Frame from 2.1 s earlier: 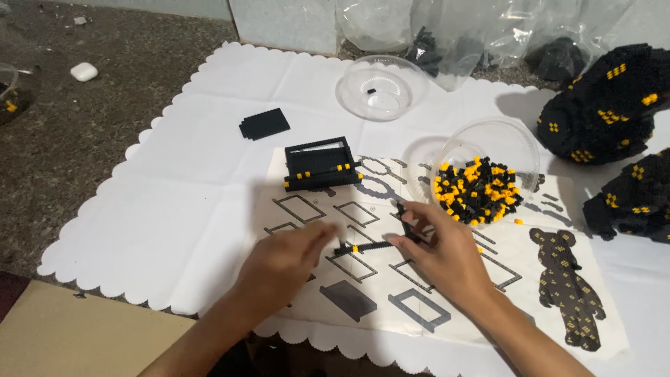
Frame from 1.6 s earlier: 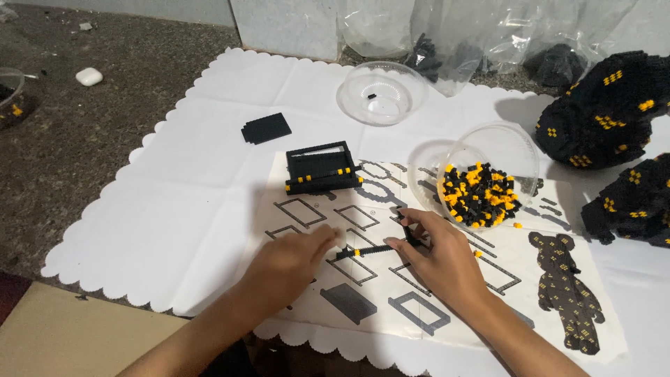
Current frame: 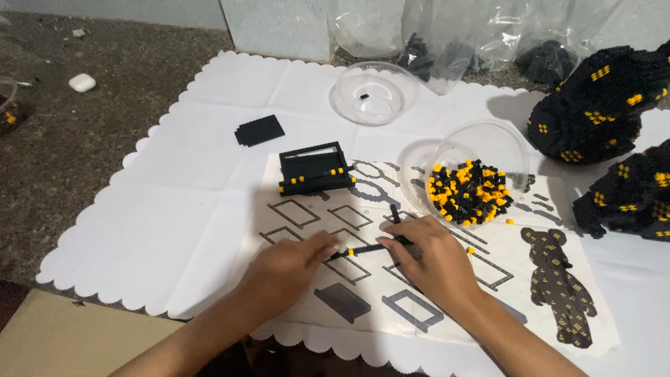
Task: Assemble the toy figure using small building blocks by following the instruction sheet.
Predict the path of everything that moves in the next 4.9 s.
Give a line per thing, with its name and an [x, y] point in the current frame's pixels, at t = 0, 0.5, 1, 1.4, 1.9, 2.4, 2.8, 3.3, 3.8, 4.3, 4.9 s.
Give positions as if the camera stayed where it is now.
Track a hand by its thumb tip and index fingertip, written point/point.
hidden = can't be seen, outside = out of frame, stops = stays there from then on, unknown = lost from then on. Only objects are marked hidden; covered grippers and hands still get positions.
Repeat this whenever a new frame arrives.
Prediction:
black and yellow block frame piece: [371, 248] [361, 251] [421, 142] [411, 152] [414, 158] [413, 164] stops
left hand: [330, 248]/[335, 245] [296, 227]/[299, 208] [375, 135]/[380, 130] [368, 137]/[373, 142] [371, 140]/[375, 144] [370, 144]/[378, 147] [371, 144]/[379, 147] [370, 144]/[377, 148] stops
right hand: [384, 243]/[383, 229] [386, 260]/[376, 248] [535, 162]/[548, 150] [533, 182]/[538, 175] [524, 183]/[527, 176] [541, 189]/[528, 178] [533, 187]/[525, 178] [500, 218]/[506, 197] [508, 201]/[519, 186] [506, 209]/[517, 180] [516, 185]/[523, 173]

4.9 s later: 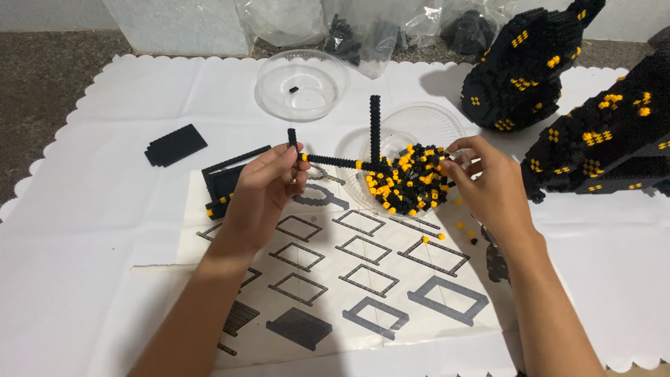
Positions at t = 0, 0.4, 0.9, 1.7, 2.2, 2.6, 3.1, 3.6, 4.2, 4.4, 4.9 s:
black and yellow block frame piece: [340, 162] [342, 160] [343, 162] [366, 192] [406, 244] [403, 243] stops
left hand: [289, 149]/[299, 153] [289, 149]/[300, 153] [293, 148]/[304, 150] [320, 164]/[343, 168] [371, 205]/[376, 203] [368, 205]/[373, 204] [368, 207]/[373, 205] [368, 208]/[376, 200] [368, 209]/[377, 198] [369, 209]/[374, 197] [367, 208]/[372, 195]
right hand: [446, 164]/[451, 151] [457, 147]/[456, 152] [451, 159]/[451, 154] [415, 198]/[418, 177] [435, 171]/[438, 164] [445, 170]/[440, 162] [452, 180]/[434, 169] [457, 183]/[439, 166] [440, 187]/[428, 171] [440, 194]/[414, 192] [432, 200]/[402, 199]

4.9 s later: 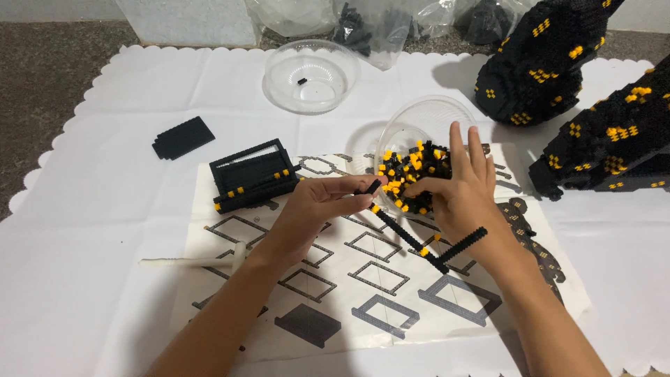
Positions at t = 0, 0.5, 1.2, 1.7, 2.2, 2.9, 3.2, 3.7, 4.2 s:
black and yellow block frame piece: [406, 236] [406, 238] [414, 240] [416, 240] [416, 244] stops
left hand: [373, 201]/[378, 188] [371, 203]/[376, 196] [381, 204]/[387, 193] [382, 203]/[386, 201] [382, 206]/[388, 202] [382, 208]/[391, 197] [383, 208]/[388, 203] [380, 208]/[386, 202] [380, 206]/[370, 217]
right hand: [439, 194]/[409, 193] [443, 196]/[404, 194] [440, 243]/[488, 189] [465, 245]/[458, 221] [477, 241]/[461, 221] [475, 270]/[478, 231] [445, 253]/[449, 210] [430, 264]/[421, 235] [416, 260]/[417, 234]

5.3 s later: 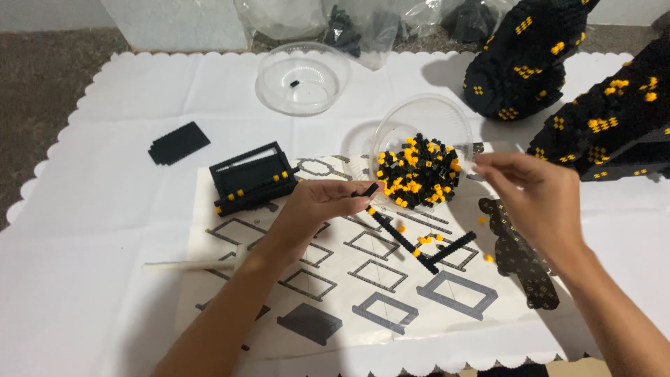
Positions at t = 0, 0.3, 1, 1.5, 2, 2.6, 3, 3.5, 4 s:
black and yellow block frame piece: [400, 238] [403, 236] [402, 224] [401, 227] [403, 232] [400, 234] [403, 236] [407, 239] [410, 241]
left hand: [367, 201]/[373, 193] [369, 200]/[370, 198] [365, 190]/[335, 210] [364, 192]/[363, 204] [373, 196]/[377, 188] [370, 200]/[373, 190] [366, 201]/[373, 198] [370, 204]/[381, 196] [372, 205]/[382, 199]
right hand: [475, 171]/[477, 160] [463, 258]/[460, 224] [407, 257]/[390, 236] [431, 257]/[430, 239] [417, 262]/[438, 264] [421, 138]/[418, 130] [473, 212]/[479, 217] [466, 268]/[464, 268] [466, 278]/[462, 272]

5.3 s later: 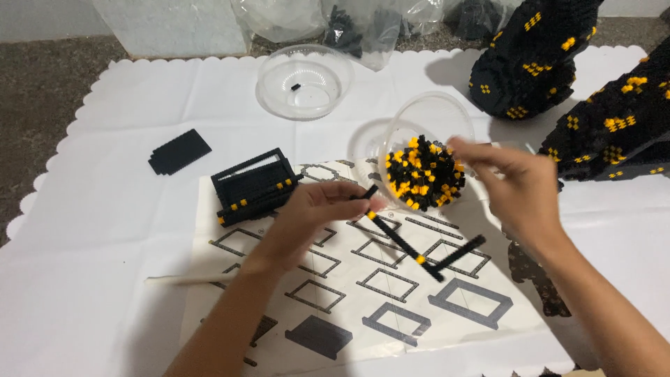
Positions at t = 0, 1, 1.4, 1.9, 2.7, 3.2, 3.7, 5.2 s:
black and yellow block frame piece: [403, 244] [346, 252] stops
clear bowl of black and yellow blocks: [428, 152] [408, 170] [397, 167] [401, 174] stops
clear plastic bag of black blocks: [362, 29] [362, 29] [362, 29] [362, 29] [362, 29] [362, 29] [362, 29] [374, 66]
left hand: [368, 208]/[377, 201] [363, 193]/[358, 148] [341, 170]/[338, 174] [350, 204]/[348, 190] [354, 206]/[352, 197] [357, 205]/[353, 194] [373, 206]/[369, 196] [353, 12]/[348, 10]
right hand: [463, 161]/[453, 149] [466, 158]/[455, 170] [453, 187]/[447, 177] [449, 253]/[434, 248] [444, 293]/[433, 284] [372, 104]/[365, 101] [379, 119]/[375, 117] [390, 234]/[375, 228]

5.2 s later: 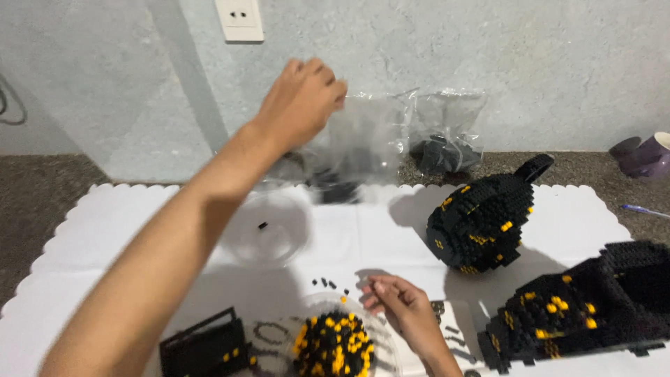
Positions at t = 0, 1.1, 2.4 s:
clear plastic bag of black blocks: [356, 152] [409, 182] [412, 204]
left hand: [338, 100]/[335, 98] [316, 222]/[311, 234] [347, 272]/[346, 252]
right hand: [379, 288]/[366, 282] [485, 196]/[458, 166] [489, 207]/[456, 181]

